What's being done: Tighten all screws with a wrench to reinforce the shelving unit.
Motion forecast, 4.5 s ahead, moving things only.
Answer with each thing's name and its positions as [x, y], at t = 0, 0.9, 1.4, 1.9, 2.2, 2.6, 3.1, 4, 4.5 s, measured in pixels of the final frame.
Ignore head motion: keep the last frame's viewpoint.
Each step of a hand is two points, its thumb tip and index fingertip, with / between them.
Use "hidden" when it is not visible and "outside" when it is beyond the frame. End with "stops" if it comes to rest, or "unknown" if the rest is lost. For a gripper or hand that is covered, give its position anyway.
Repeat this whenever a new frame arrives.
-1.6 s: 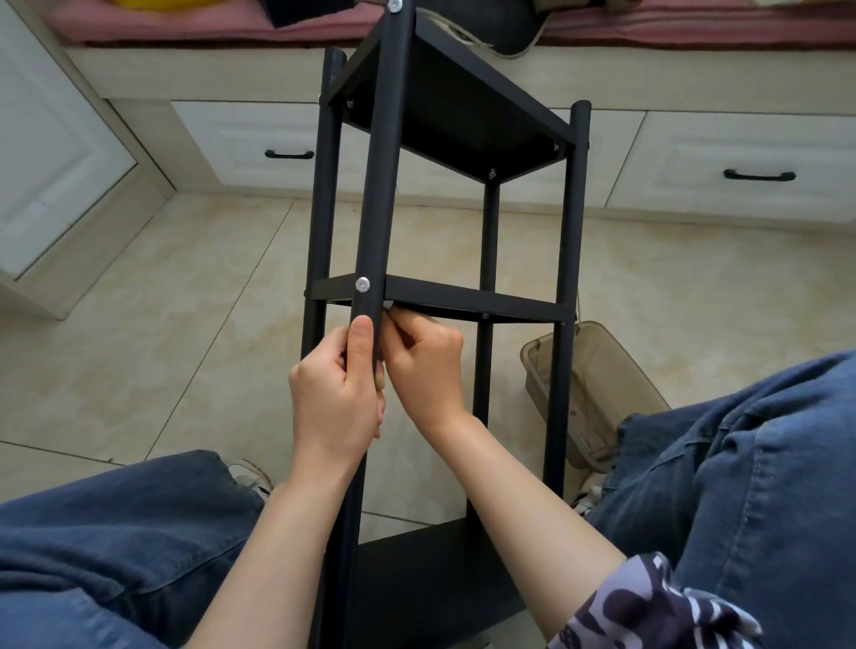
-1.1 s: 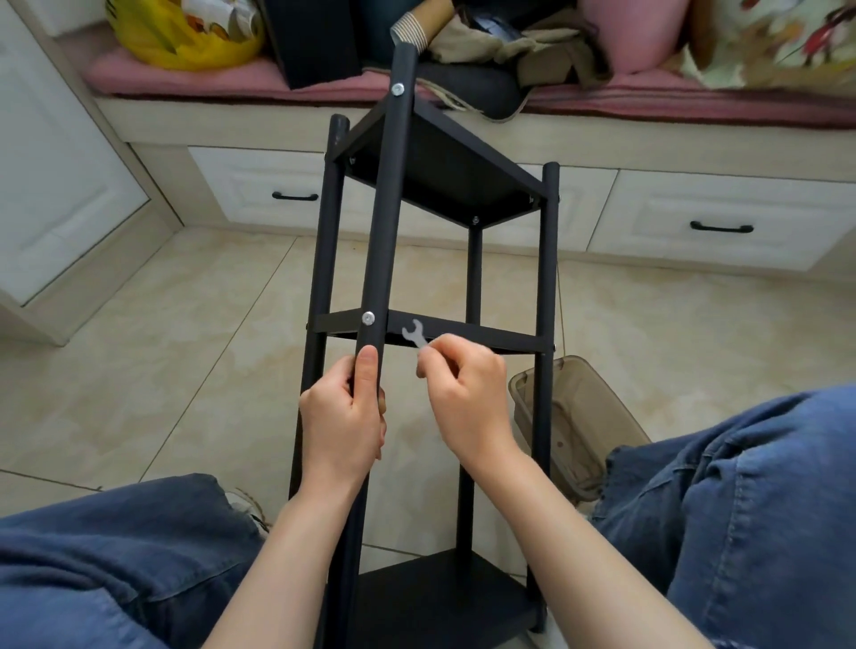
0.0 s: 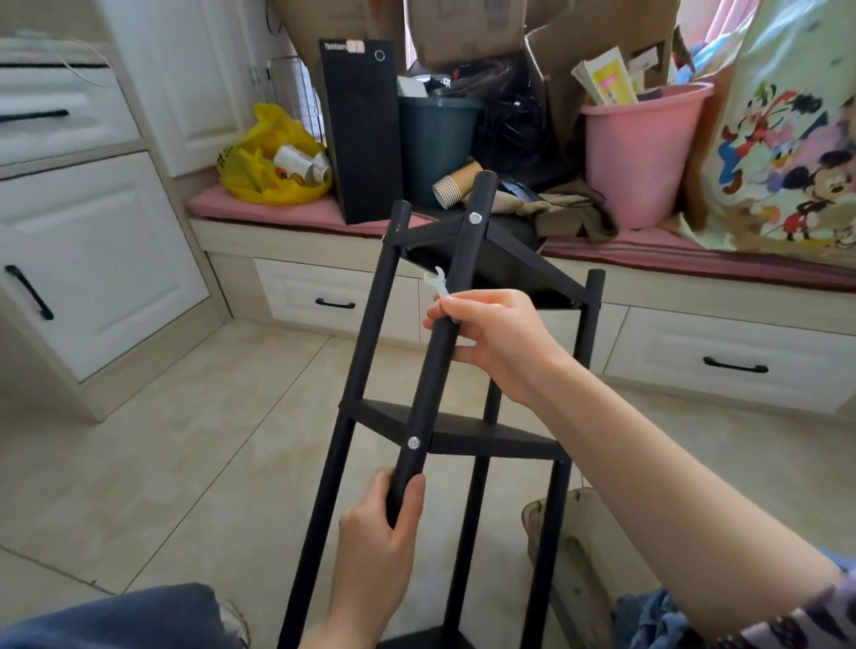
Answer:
black three-tier shelving unit: [448, 435] [395, 438] [419, 450] [421, 460] [416, 464] [415, 466] [413, 469] [432, 468] [418, 468]
small silver wrench: [443, 290] [421, 290] [411, 289] [398, 276] [397, 275] [393, 271] [396, 272] [419, 271] [399, 268]
left hand: [424, 483]/[422, 504] [422, 340]/[413, 343] [396, 363]/[393, 357] [378, 386]/[365, 384] [375, 384]/[361, 383] [374, 383]/[362, 382] [377, 384]/[363, 385] [394, 381]/[380, 383] [384, 378]/[372, 379]
right hand: [441, 307]/[428, 316] [423, 305]/[409, 332] [409, 304]/[391, 322] [398, 288]/[377, 294] [390, 284]/[374, 298] [389, 278]/[375, 295] [392, 281]/[385, 316] [417, 278]/[401, 307] [391, 275]/[380, 296]

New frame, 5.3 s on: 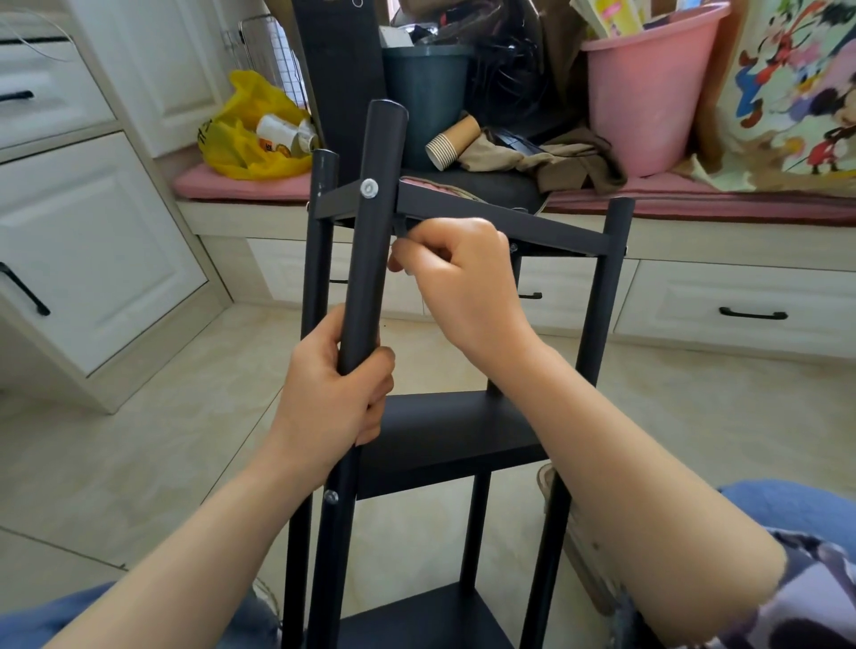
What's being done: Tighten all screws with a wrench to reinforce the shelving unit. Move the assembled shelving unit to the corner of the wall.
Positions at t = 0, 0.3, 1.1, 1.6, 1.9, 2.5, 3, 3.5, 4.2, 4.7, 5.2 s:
black three-tier shelving unit: [435, 439] [434, 440] [436, 440] [461, 432] [468, 430] [467, 424] [455, 441] [455, 414] [452, 318] [443, 251] [441, 209]
small silver wrench: [400, 231] [396, 230] [469, 290] [505, 320] [610, 424] [607, 504] hidden hidden hidden hidden hidden
left hand: [387, 353]/[367, 356] [387, 351]/[369, 354] [395, 345]/[381, 352] [416, 330]/[406, 335] [419, 323]/[409, 326] [412, 320]/[401, 320] [401, 335]/[385, 344] [391, 320]/[372, 324] [371, 275]/[364, 278] [360, 194]/[361, 195] [353, 205]/[358, 217]
right hand: [408, 245]/[397, 274] [398, 239]/[399, 285] [394, 240]/[383, 259] [506, 334]/[497, 350] [599, 390]/[593, 403] [622, 503]/[622, 518] [607, 370]/[587, 334] [602, 308]/[606, 283] [561, 241]/[569, 218] [526, 208]/[524, 189] [525, 192]/[522, 178]

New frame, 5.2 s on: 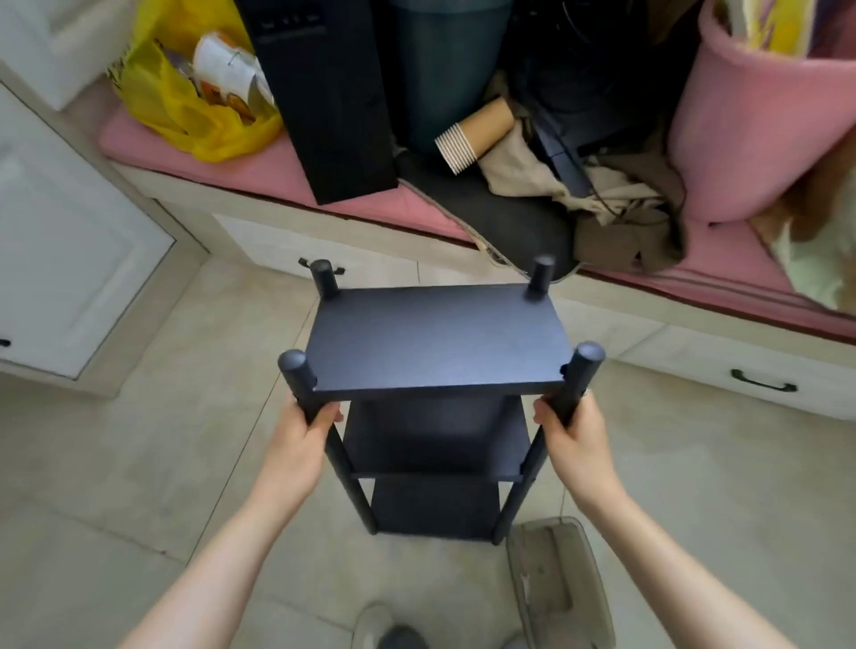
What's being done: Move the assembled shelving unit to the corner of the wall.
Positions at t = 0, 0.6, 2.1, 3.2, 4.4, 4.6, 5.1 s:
black three-tier shelving unit: [436, 426] hidden hidden hidden outside outside outside

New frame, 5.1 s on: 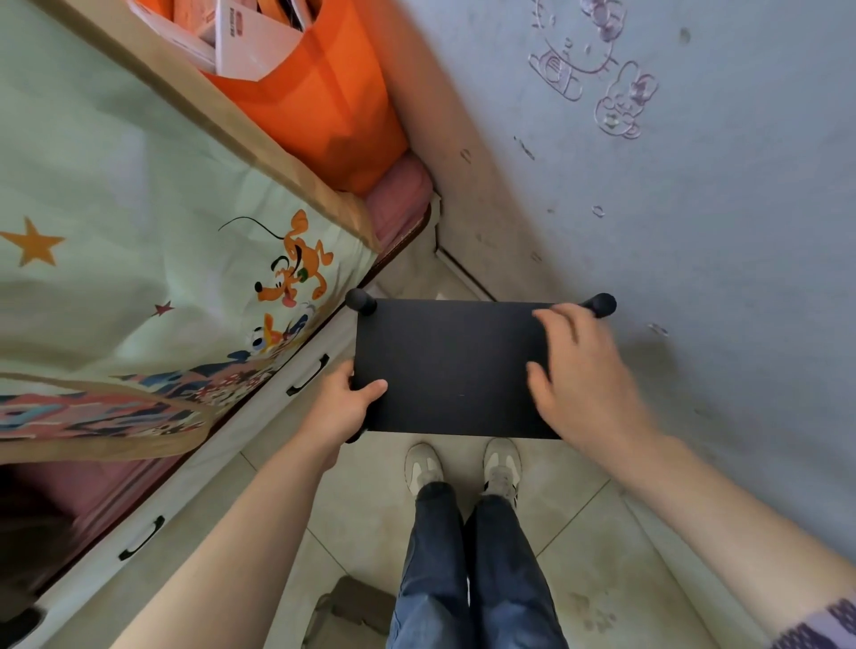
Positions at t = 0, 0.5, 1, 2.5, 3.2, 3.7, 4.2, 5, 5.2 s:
black three-tier shelving unit: [471, 377] [474, 379] [472, 361] [474, 292] [486, 290] [494, 291] [483, 279] stops
left hand: [381, 375]/[371, 356] [358, 386]/[313, 403] [454, 384]/[443, 375] [482, 309]/[391, 273] [454, 287]/[375, 242] [462, 170]/[416, 188] [454, 174]/[406, 180] [446, 201]/[405, 167] [441, 208]/[402, 172]
right hand: [531, 360]/[540, 306] [451, 356]/[460, 297] [459, 334]/[473, 280] [487, 262]/[502, 215] [591, 326]/[605, 332] [594, 280]/[570, 295] [559, 322]/[556, 303] [569, 333]/[563, 313] [568, 336]/[562, 315]

